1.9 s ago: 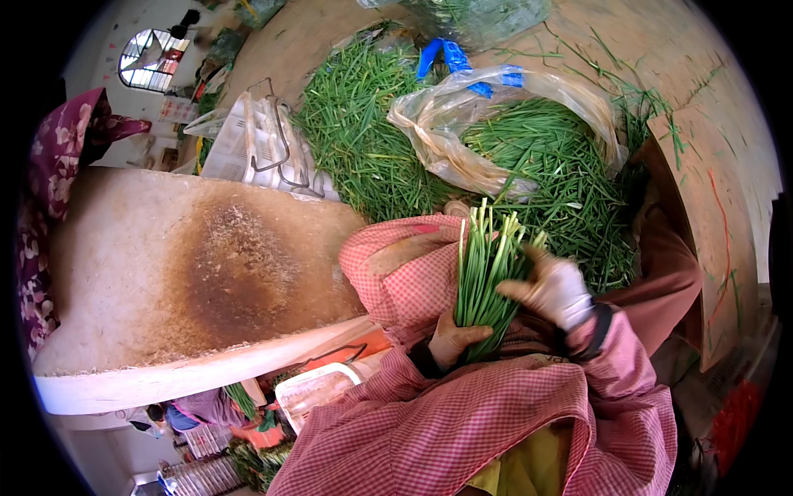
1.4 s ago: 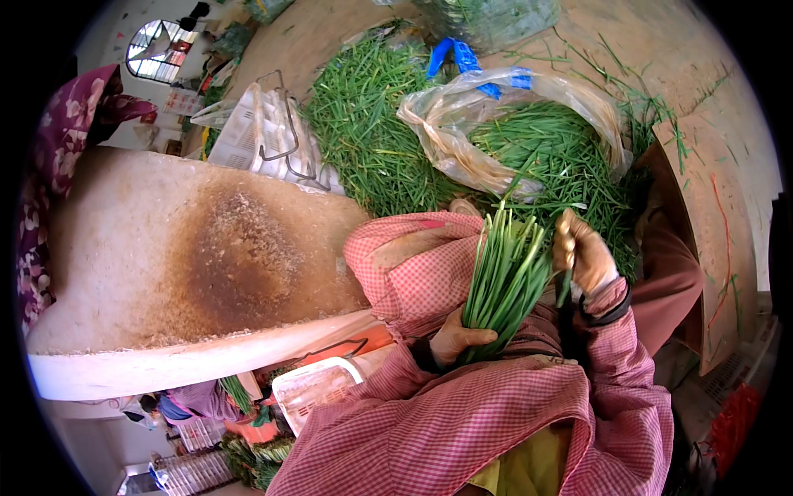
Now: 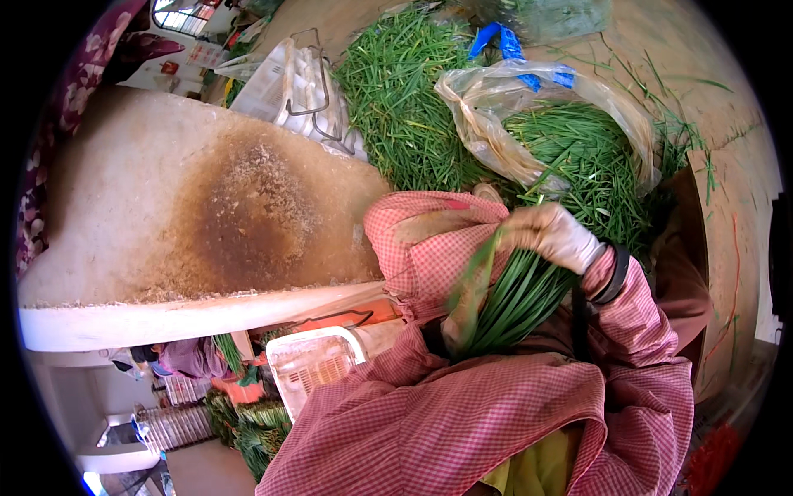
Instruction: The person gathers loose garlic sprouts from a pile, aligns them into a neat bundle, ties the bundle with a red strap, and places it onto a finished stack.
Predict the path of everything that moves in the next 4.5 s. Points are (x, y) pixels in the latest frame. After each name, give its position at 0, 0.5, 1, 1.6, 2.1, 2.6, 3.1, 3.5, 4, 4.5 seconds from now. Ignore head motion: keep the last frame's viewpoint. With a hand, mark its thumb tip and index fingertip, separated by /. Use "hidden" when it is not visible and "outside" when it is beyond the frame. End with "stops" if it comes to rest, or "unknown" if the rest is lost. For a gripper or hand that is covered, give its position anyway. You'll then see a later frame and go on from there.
bunch of green garlic sprouts: (518, 298) (529, 286) (525, 287) (529, 193) (485, 163) (502, 243) (457, 204) (448, 202) (456, 220) (465, 220)
left hand: (475, 286)/(514, 289) (509, 327)/(529, 297) (503, 286)/(542, 247) (524, 96)/(533, 79) (420, 77)/(421, 56) (498, 176)/(522, 159) (366, 146)/(363, 127) (366, 154)/(359, 138) (349, 179)/(344, 160) (370, 178)/(363, 158)
right hand: (505, 240)/(499, 241) (620, 213)/(654, 196) (553, 235)/(539, 198) (540, 215)/(537, 161) (610, 211)/(625, 183) (633, 117)/(610, 123) (628, 159)/(639, 142) (528, 260)/(540, 230) (613, 227)/(624, 205) (628, 167)/(616, 171)

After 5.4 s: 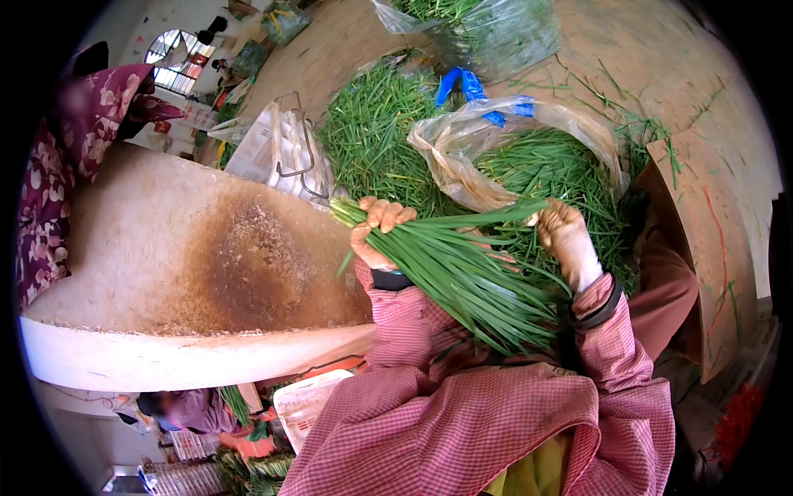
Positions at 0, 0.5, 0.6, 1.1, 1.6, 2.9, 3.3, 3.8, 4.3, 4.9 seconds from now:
bunch of green garlic sprouts: (449, 263) (454, 259) (461, 259) (445, 250) (429, 240) (384, 234) (420, 258) (428, 251) (421, 260) (428, 267)
left hand: (363, 230)/(359, 208) (376, 220)/(373, 199) (384, 217)/(382, 195) unknown
right hand: (539, 206)/(532, 211) (553, 283)/(558, 286) (524, 299)/(536, 288) (520, 294)/(525, 283) (599, 244)/(605, 222) (534, 277)/(535, 255) (513, 329)/(520, 332) (428, 284)/(402, 242) (446, 314)/(431, 298) (428, 204)/(426, 204)

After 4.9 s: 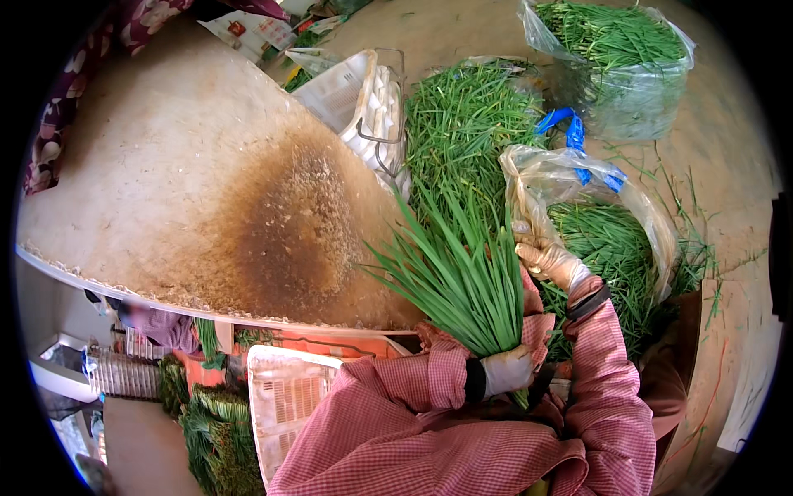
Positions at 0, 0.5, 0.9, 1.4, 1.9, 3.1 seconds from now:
bunch of green garlic sprouts: (475, 298) (477, 302) (477, 303) (468, 304) (469, 296) (532, 249)
left hand: (522, 378)/(520, 372) (514, 377)/(511, 369) (525, 375)/(528, 368) (527, 375)/(531, 367) (522, 380)/(518, 374) (533, 252)/(532, 189)
right hand: (517, 247)/(507, 241) (592, 285)/(606, 260) (502, 261)/(494, 247) (476, 275)/(484, 263) (609, 236)/(633, 200) (547, 303)/(572, 257)

